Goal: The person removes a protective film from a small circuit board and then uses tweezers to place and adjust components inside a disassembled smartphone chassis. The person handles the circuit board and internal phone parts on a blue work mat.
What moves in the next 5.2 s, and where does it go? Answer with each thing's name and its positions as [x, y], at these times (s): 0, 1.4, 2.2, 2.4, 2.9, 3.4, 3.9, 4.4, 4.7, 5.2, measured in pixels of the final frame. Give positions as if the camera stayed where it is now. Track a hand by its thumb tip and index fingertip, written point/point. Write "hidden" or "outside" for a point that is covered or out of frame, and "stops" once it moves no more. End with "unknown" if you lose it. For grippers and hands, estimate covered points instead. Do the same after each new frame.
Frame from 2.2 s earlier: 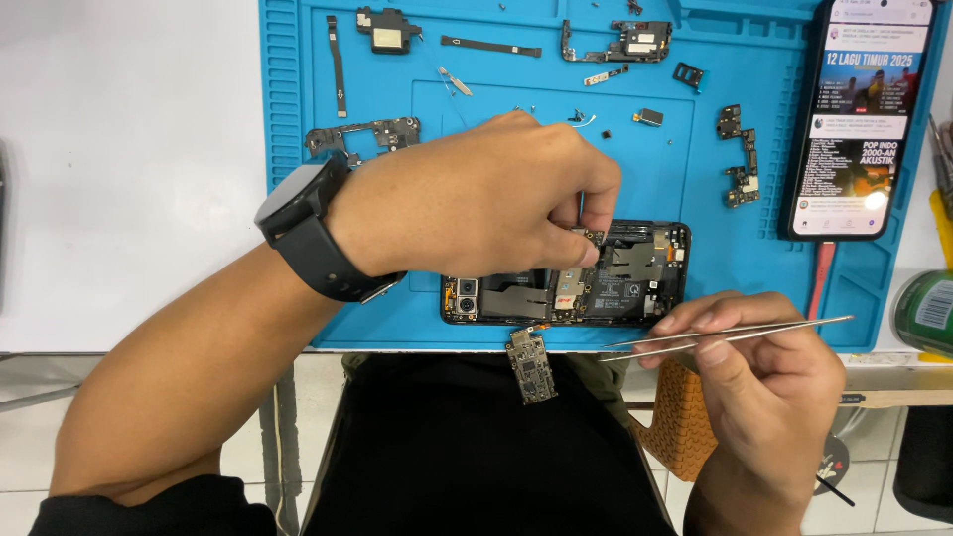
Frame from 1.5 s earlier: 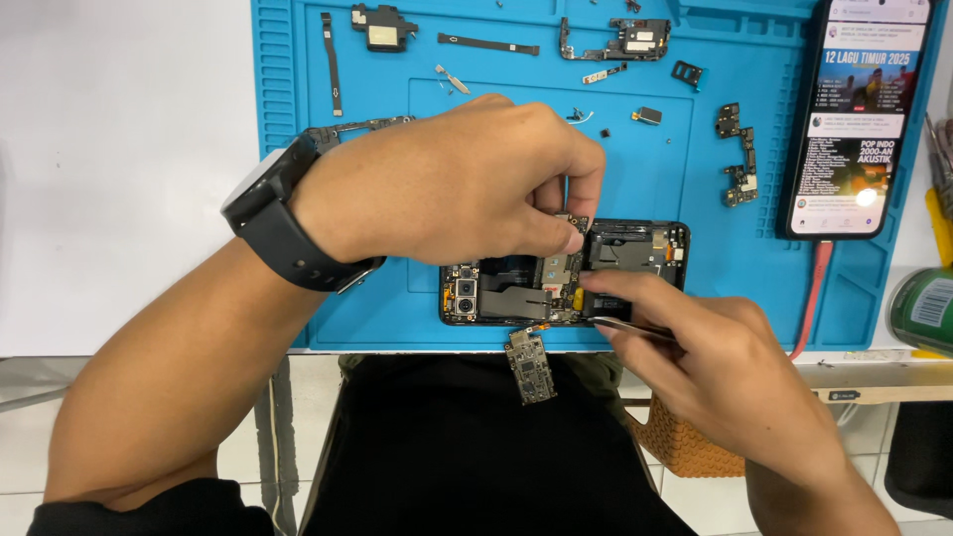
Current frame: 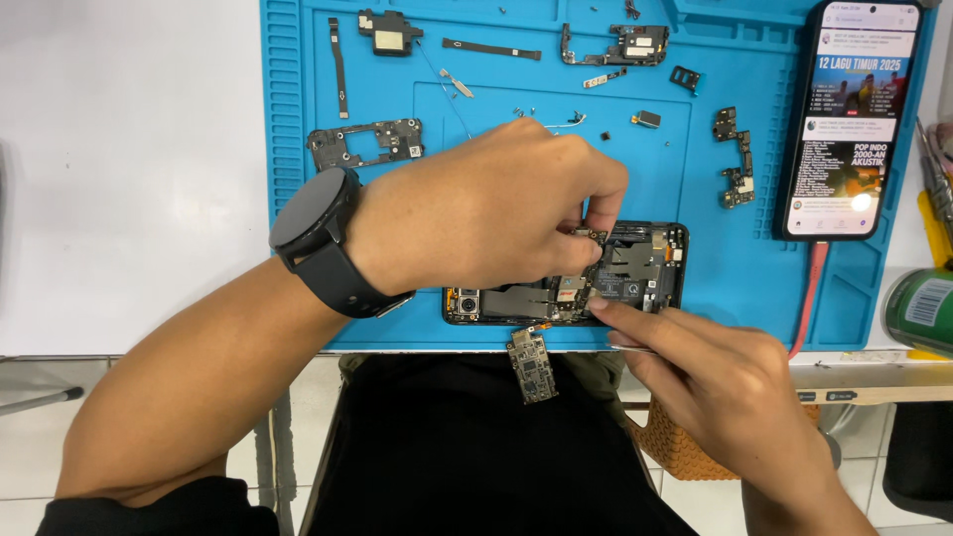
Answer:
metal tweezers: [637, 348] [687, 386] [679, 397] [675, 390] [698, 376] [694, 376] [708, 354] [696, 334] stops
left hand: [583, 241]/[577, 240] [573, 237]/[564, 237] [569, 237]/[559, 237] [570, 237]/[562, 237] [568, 235]/[558, 235] [568, 234]/[558, 237] [569, 234]/[554, 237] [571, 234]/[553, 234] [570, 234]/[559, 234] [577, 245]/[563, 245]
right hand: [622, 350]/[603, 303] [634, 356]/[648, 341] [625, 352]/[635, 347] [617, 349]/[627, 344] [636, 354]/[654, 340] [625, 352]/[632, 344] [655, 331]/[661, 326] [639, 310]/[639, 317] [639, 313]/[636, 314] [644, 327]/[642, 326]

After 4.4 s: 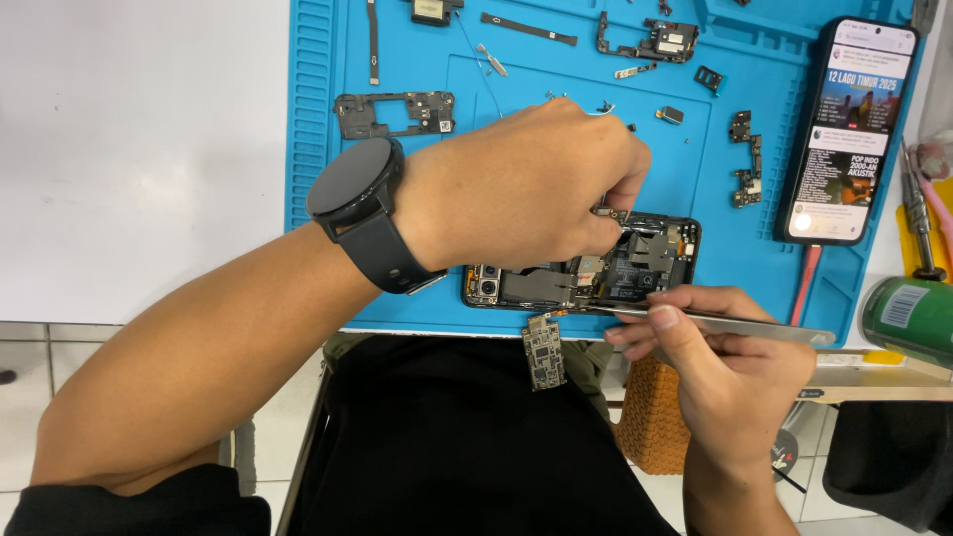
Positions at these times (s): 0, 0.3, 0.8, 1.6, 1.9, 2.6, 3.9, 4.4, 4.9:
metal tweezers: [712, 323] [712, 319] [713, 324] [715, 325] [739, 334] [736, 260] [727, 258] [698, 263] [687, 267]
circuit board with silver shield: [591, 266] [592, 265] [595, 272] [594, 272] [595, 271] [613, 260] [614, 236] [615, 240] [603, 241]
left hand: [603, 218]/[586, 217] [602, 218]/[590, 217] [609, 229]/[594, 229] [599, 226]/[593, 229] [598, 232]/[597, 220] [605, 245]/[615, 212] [596, 233]/[613, 204] [595, 221]/[609, 210] [582, 244]/[601, 208]
right hand: [657, 298]/[655, 306] [658, 301]/[653, 303] [662, 315]/[656, 315] [667, 319]/[663, 311] [711, 332]/[703, 319] [685, 255]/[697, 242] [673, 257]/[690, 252] [666, 239]/[676, 253] [656, 248]/[673, 256]

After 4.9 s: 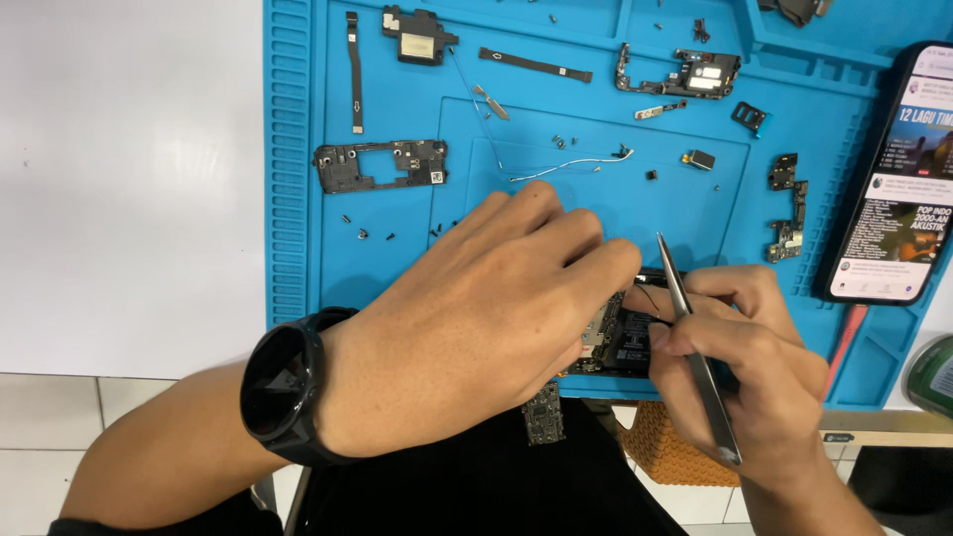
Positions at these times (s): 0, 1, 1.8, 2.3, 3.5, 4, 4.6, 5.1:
metal tweezers: [698, 351] [670, 372] [670, 370] [666, 374] [679, 372] stops
circuit board with silver shield: [600, 328] [597, 347] hidden hidden [599, 334] [604, 331] [591, 336] [596, 333]
left hand: [579, 322]/[598, 295] [574, 286]/[596, 303] [595, 334]/[564, 332] [587, 289]/[576, 306] [602, 282]/[584, 301] [572, 327]/[662, 262] [566, 324]/[614, 282] [568, 285]/[610, 283]
right hand: [665, 322]/[682, 339] [639, 353]/[653, 372] [620, 370]/[638, 363] [622, 359]/[641, 369] [649, 351]/[657, 367] [646, 364]/[655, 362] [645, 354]/[653, 361] [644, 351]/[652, 366]

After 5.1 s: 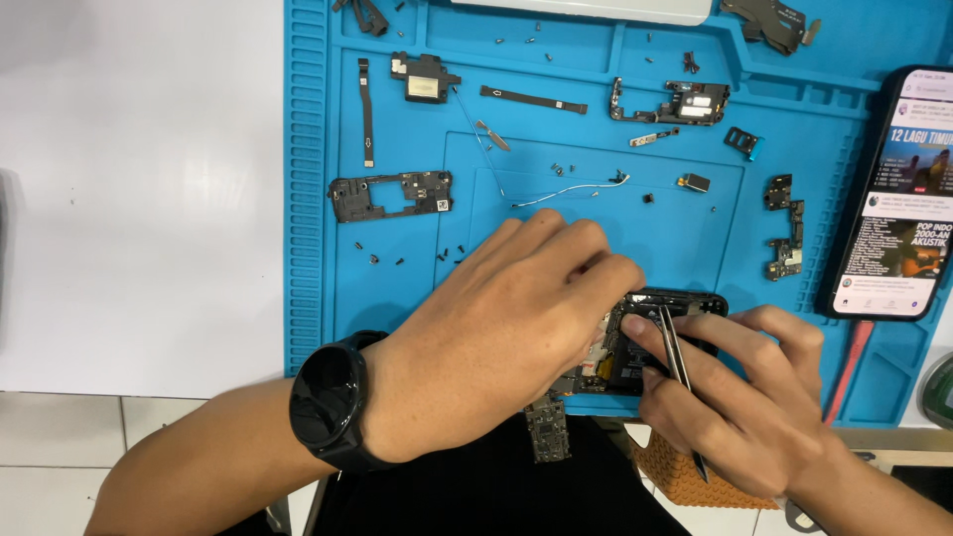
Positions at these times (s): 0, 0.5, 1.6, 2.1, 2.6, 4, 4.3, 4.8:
metal tweezers: [681, 386] [682, 387] [687, 391] [690, 392] [693, 391] [686, 391] [687, 389] [724, 400]
circuit board with silver shield: [600, 350] [602, 349] [595, 371] [594, 371] [606, 340] stops
left hand: [571, 303]/[611, 302] [578, 312]/[610, 298] [580, 280]/[604, 293] [578, 278]/[606, 281] [626, 435]/[611, 333] [571, 297]/[577, 301] [539, 270]/[554, 299] [584, 428]/[580, 247]
right hand: [649, 367]/[657, 382] [651, 367]/[656, 379] [661, 377]/[668, 384] [666, 376]/[673, 386] [663, 390]/[671, 387] [653, 369]/[663, 383] [654, 373]/[664, 385] [668, 424]/[677, 386]

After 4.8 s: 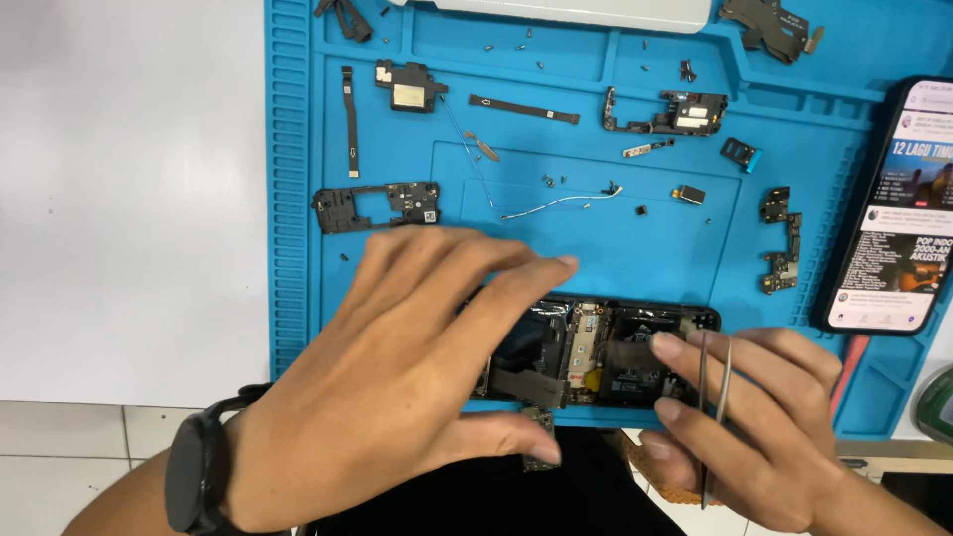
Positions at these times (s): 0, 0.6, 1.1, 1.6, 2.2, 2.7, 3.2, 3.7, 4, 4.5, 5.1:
metal tweezers: [712, 417] [852, 489] [732, 453] [729, 451] [724, 441] stops
circuit board with silver shield: [585, 351] [585, 351] [585, 351] [593, 356] [594, 360] [594, 363] [594, 368] [594, 368] [596, 370] [595, 372] [597, 398]
left hand: [563, 452]/[564, 263] [446, 351]/[479, 300] [578, 485]/[570, 429] [562, 423]/[589, 368] [556, 412]/[589, 362] [559, 417]/[591, 357] [558, 416]/[597, 342] [556, 415]/[599, 335] [553, 410]/[604, 338] [554, 407]/[598, 344] [616, 438]/[616, 359]
right hand: [654, 440]/[665, 401] [836, 495]/[799, 413] [712, 440]/[689, 415] [688, 429]/[682, 409] [682, 418]/[673, 401] [681, 423]/[676, 409] [683, 423]/[679, 412] [687, 417]/[678, 403] stops

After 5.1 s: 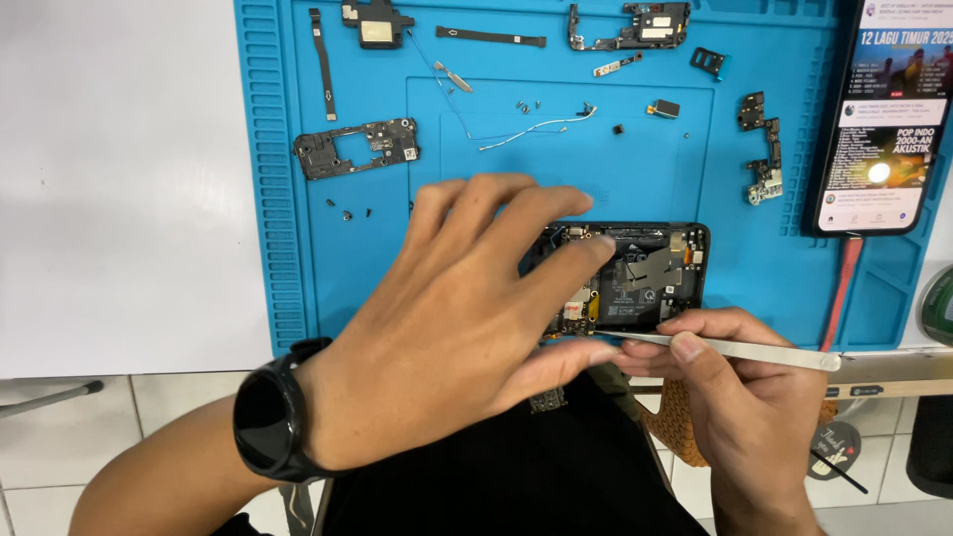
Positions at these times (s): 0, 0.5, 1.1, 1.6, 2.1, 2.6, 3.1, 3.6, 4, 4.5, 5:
metal tweezers: [718, 348] [721, 349] [725, 353] [722, 350] [721, 348] [721, 347] [805, 375] [735, 367] [724, 356] [718, 351] [713, 349]
circuit board with silver shield: [578, 295] [582, 316] [584, 313] [585, 311] [579, 283] stops
left hand: [600, 333]/[591, 252] [527, 253]/[567, 276] [599, 219]/[592, 282] [549, 233]/[570, 256] [523, 196]/[555, 224] [559, 180]/[590, 186] [549, 173]/[587, 189] [551, 174]/[586, 186] [553, 176]/[593, 182] [548, 180]/[594, 179] [550, 177]/[593, 174]
right hand: [677, 332]/[666, 325] [680, 332]/[667, 324] [682, 335]/[670, 329] [681, 335]/[667, 326] [681, 332]/[668, 323] [682, 333]/[670, 324] [767, 370]/[754, 341] [751, 363]/[704, 351] [710, 344]/[689, 335] [700, 339]/[680, 328] [696, 339]/[676, 327]

